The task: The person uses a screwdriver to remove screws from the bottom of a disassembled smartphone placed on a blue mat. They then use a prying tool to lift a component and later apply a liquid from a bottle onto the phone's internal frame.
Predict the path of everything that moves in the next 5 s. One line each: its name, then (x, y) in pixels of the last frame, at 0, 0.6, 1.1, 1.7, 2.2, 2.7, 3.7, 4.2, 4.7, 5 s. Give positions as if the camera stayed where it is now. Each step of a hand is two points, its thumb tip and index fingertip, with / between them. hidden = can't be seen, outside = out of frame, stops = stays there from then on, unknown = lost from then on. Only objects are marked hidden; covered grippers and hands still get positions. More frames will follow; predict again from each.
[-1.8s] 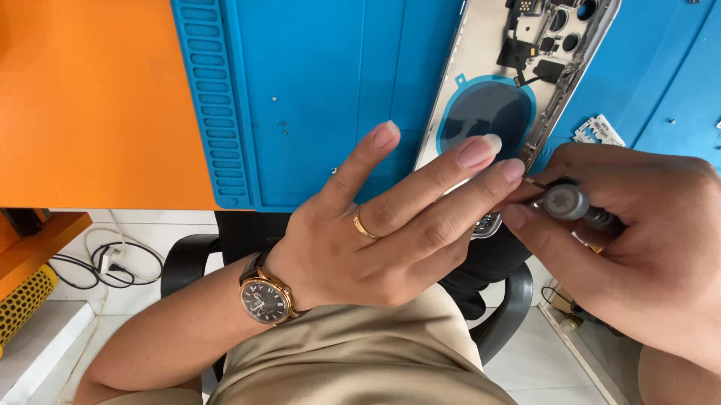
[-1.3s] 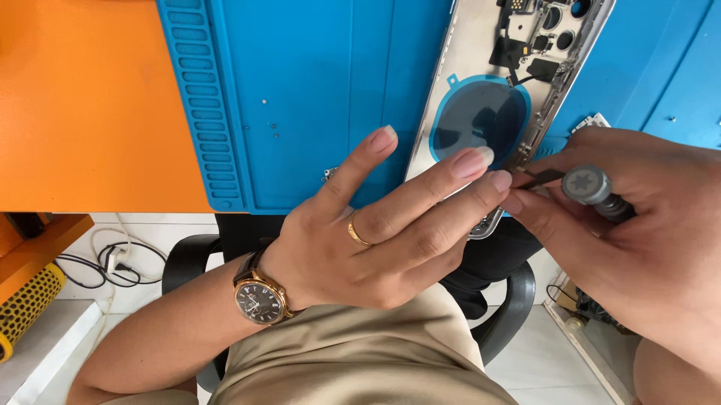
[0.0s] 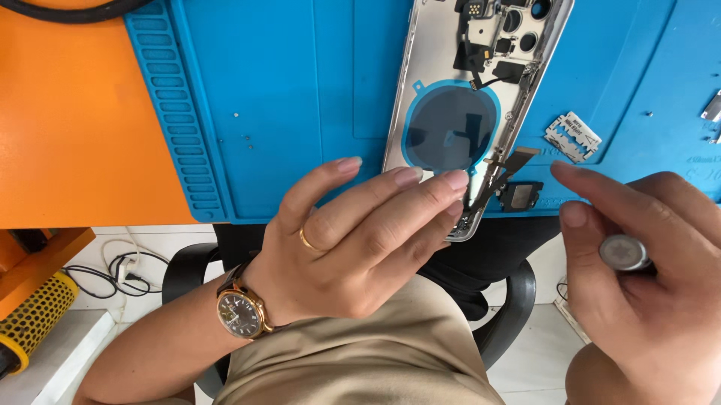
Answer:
gray precision screwdriver: (629, 254) (647, 259) (586, 263) (639, 270) (527, 243) (514, 238) (508, 237) (502, 236) (503, 249) (503, 241)
small black and silver speaker module: (519, 196) (519, 196) (519, 196) (501, 242) (441, 225) (435, 223) (431, 225) (429, 226) stops
left hand: (460, 207)/(457, 193) (471, 218)/(468, 202) (469, 268)/(476, 218) (387, 191)/(382, 196) (388, 190)/(362, 201) (381, 186)/(360, 198) (375, 186)/(366, 195) (387, 266)/(393, 201) (412, 196)/(408, 180) (408, 198)/(406, 180)
right hand: (571, 204)/(564, 172) (589, 218)/(587, 177) (541, 228)/(547, 184) (521, 238)/(531, 218) (458, 214)/(463, 208) (454, 215)/(456, 209) (456, 215)/(451, 210) stops

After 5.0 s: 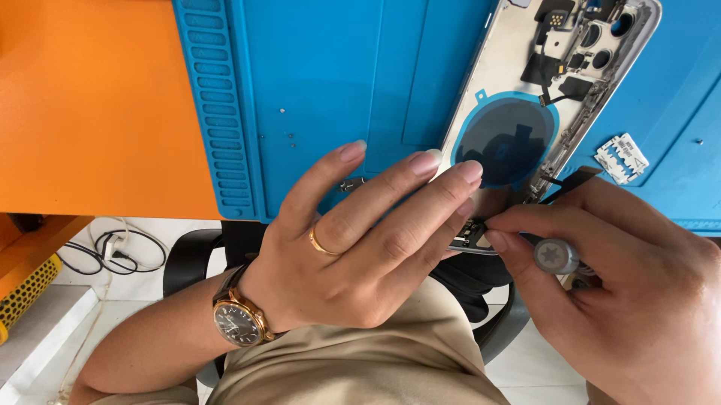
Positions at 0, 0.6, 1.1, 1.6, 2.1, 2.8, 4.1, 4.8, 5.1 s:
gray precision screwdriver: (561, 259) (570, 272) (632, 281) outside outside outside (616, 340) (607, 324) (605, 320)
small black and silver speaker module: (481, 237) (485, 239) (524, 243) (630, 265) (583, 208) stops
left hand: (473, 209)/(476, 191) (476, 209)/(474, 193) (471, 214)/(477, 198) (481, 218)/(491, 209) (499, 256)/(497, 208) (439, 386)/(447, 276) (468, 295)/(478, 306) (486, 238)/(514, 223) (491, 223)/(507, 223)
right hand: (507, 225)/(502, 219) (506, 238)/(511, 237) (537, 245)/(550, 246) (646, 271)/(661, 260) outside outside (671, 397)/(583, 302) (615, 357)/(591, 291) (596, 345)/(582, 284)

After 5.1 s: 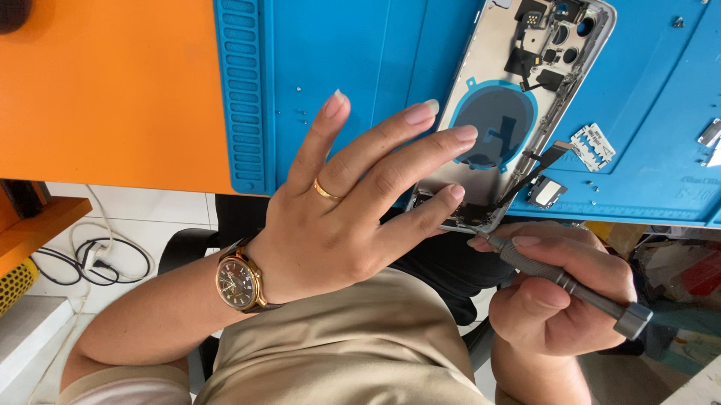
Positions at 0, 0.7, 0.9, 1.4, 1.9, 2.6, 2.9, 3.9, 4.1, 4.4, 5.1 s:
gray precision screwdriver: (558, 278) (527, 294) (533, 298) (516, 258) (525, 259) (530, 260) (517, 255) (621, 242) (623, 230) (652, 213) (552, 219)
small black and silver speaker module: (546, 192) (546, 192) (546, 192) (546, 192) (546, 192) (546, 192) (546, 192) (546, 192) (543, 192) (557, 194) (482, 214)
left hand: (460, 193)/(472, 189) (444, 194)/(452, 180) (441, 194)/(444, 189) (439, 206)/(450, 170) (412, 228)/(456, 161) (427, 222)/(460, 167) (442, 233)/(457, 177) (461, 203)/(469, 186) (465, 198)/(468, 187) (458, 211)/(470, 177) (465, 206)/(471, 181)
right hand: (548, 294)/(541, 253) (478, 298)/(493, 249) (491, 296)/(493, 250) (514, 317)/(512, 257) (510, 300)/(552, 276) (497, 283)/(575, 304) (478, 272)/(566, 311) (567, 206)/(586, 179) (563, 191)/(568, 187) (585, 190)/(582, 196) (512, 212)/(508, 216)

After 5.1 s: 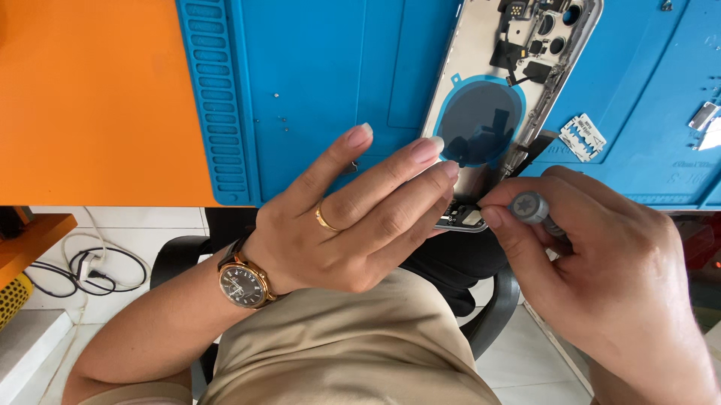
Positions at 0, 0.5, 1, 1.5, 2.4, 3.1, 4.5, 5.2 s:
gray precision screwdriver: (543, 218) (525, 226) (532, 214) (535, 213) (507, 253) (534, 266) (532, 261) (507, 284)
left hand: (454, 212)/(460, 187) (454, 214)/(459, 183) (456, 205)/(460, 181) (456, 206)/(458, 181) (449, 209)/(452, 184) (454, 190)/(454, 190) (486, 194)/(485, 174) (476, 180)/(452, 202)
right hand: (502, 213)/(499, 217) (498, 213)/(489, 212) (500, 212)/(494, 213) (499, 213)/(499, 208) (494, 222)/(482, 220) (533, 241)/(485, 203) (501, 225)/(494, 219) (477, 237)/(481, 207)

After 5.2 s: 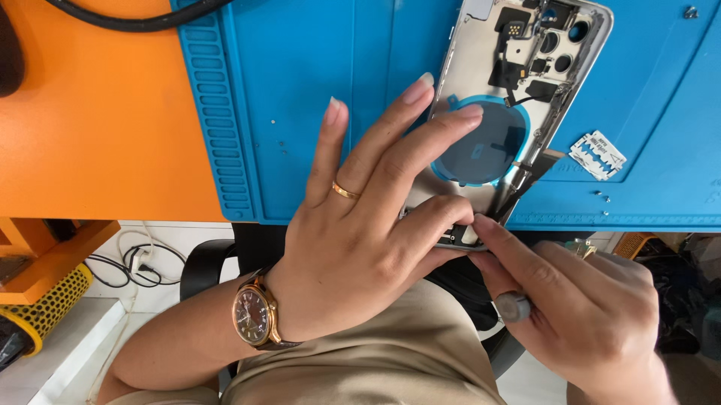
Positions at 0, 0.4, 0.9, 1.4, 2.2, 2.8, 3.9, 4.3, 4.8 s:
gray precision screwdriver: (514, 307) (720, 337) outside (609, 396) (513, 374) (587, 330) (531, 309) (522, 261) (540, 265)
left hand: (476, 202)/(450, 224) (491, 244)/(511, 235) (495, 241)/(489, 231) (471, 392)/(450, 327) (409, 340)/(421, 323) (432, 279)/(442, 268) (426, 297)/(440, 255) (442, 224)/(506, 155) (461, 224)/(507, 161)
right hand: (485, 256)/(488, 226) outside/(711, 305) outside outside/(615, 374) (485, 375)/(508, 350) (619, 358)/(594, 299) (507, 335)/(516, 258) (521, 316)/(525, 266) (500, 298)/(589, 299)

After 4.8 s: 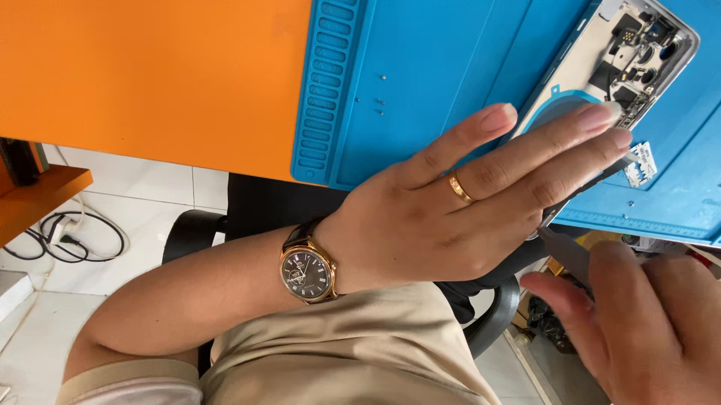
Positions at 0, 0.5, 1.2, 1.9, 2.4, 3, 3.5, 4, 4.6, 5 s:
gray precision screwdriver: (572, 258) (567, 253) (577, 263) (576, 264) (590, 264) (643, 299) (578, 301) (552, 295) (569, 329) (591, 338)
left hand: (567, 203)/(620, 149) (554, 202)/(622, 146) (503, 232)/(512, 188) (503, 244)/(508, 190) (504, 249)/(505, 192) (528, 231)/(519, 185) (528, 238)/(525, 189) (535, 242)/(523, 189) (381, 173)/(383, 143) (450, 151)/(443, 146)
right hand: (531, 286)/(615, 289) (530, 274)/(598, 266) (552, 287)/(585, 244) (547, 276)/(598, 263) (560, 274)/(588, 246) (612, 275)/(600, 273) (515, 259)/(563, 230) (530, 240)/(541, 220) (529, 268)/(527, 261) (547, 269)/(542, 265)

